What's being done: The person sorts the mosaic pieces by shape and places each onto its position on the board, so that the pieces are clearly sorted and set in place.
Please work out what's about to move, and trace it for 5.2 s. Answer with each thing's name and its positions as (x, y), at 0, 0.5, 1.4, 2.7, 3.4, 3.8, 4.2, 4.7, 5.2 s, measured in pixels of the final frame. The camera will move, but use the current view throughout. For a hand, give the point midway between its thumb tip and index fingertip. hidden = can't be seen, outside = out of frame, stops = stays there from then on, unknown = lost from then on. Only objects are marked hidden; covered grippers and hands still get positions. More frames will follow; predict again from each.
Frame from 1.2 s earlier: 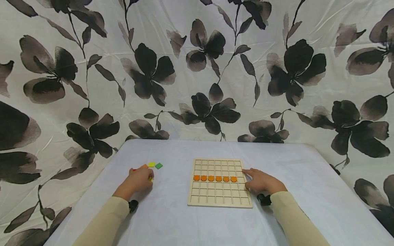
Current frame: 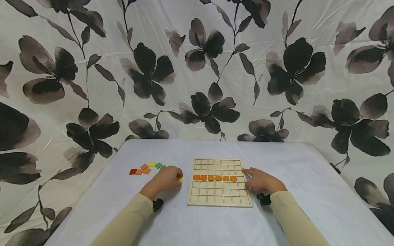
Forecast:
yellow square tile: (180, 180) (189, 182) (195, 182) stops
left hand: (176, 180) (185, 182) (192, 183) (192, 183) (188, 180) (176, 174) (166, 166) (159, 166) (156, 166)

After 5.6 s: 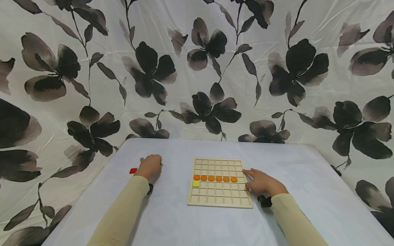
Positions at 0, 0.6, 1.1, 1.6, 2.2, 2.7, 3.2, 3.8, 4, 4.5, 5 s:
green square tile: (161, 165) (161, 166) (165, 167) (174, 169) (184, 173) (191, 177) (198, 180) (203, 183) stops
left hand: (156, 166) (156, 167) (160, 169) (170, 169) (180, 174) (187, 177) (194, 181) (198, 183) (199, 183) (199, 184) (196, 182)

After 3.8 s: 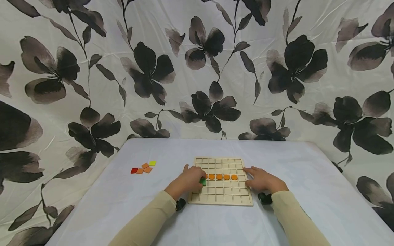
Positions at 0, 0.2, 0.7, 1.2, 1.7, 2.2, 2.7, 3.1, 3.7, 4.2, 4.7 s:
left hand: (198, 182) (199, 182) (200, 183) (196, 181) (183, 176) (168, 172) (156, 172) (148, 170) (145, 171) stops

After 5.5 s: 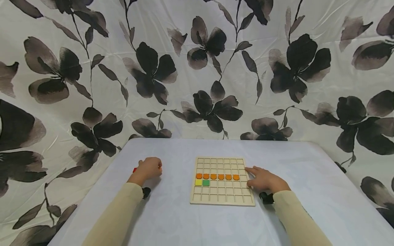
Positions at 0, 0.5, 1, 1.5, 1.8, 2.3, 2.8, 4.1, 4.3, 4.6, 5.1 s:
orange square tile: (161, 169) (170, 169) (178, 171) (185, 173) (191, 174) (201, 176) (208, 178) (214, 183) stops
left hand: (156, 170) (165, 170) (173, 171) (181, 172) (187, 173) (197, 176) (203, 178) (209, 182) (208, 181) (198, 177) (184, 173)

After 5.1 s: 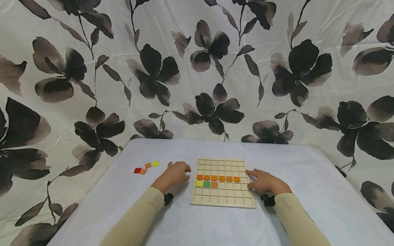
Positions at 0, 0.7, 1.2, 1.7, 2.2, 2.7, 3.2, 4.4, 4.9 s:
orange square tile: (143, 172) (143, 172) hidden hidden hidden hidden (149, 171) (180, 174) (192, 175)
left hand: (185, 174) (165, 172) (154, 172) (145, 172) (140, 172) (140, 172) (144, 171) (176, 174) (188, 174)

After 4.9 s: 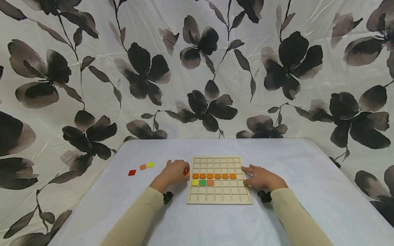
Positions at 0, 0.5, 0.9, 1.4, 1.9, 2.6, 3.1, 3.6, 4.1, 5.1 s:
orange square tile: (187, 174) (198, 176) (206, 178) (214, 180) (219, 182) stops
left hand: (183, 174) (194, 176) (201, 179) (210, 180) (213, 181) (213, 182) (208, 179) (196, 177) (180, 173) (146, 172)

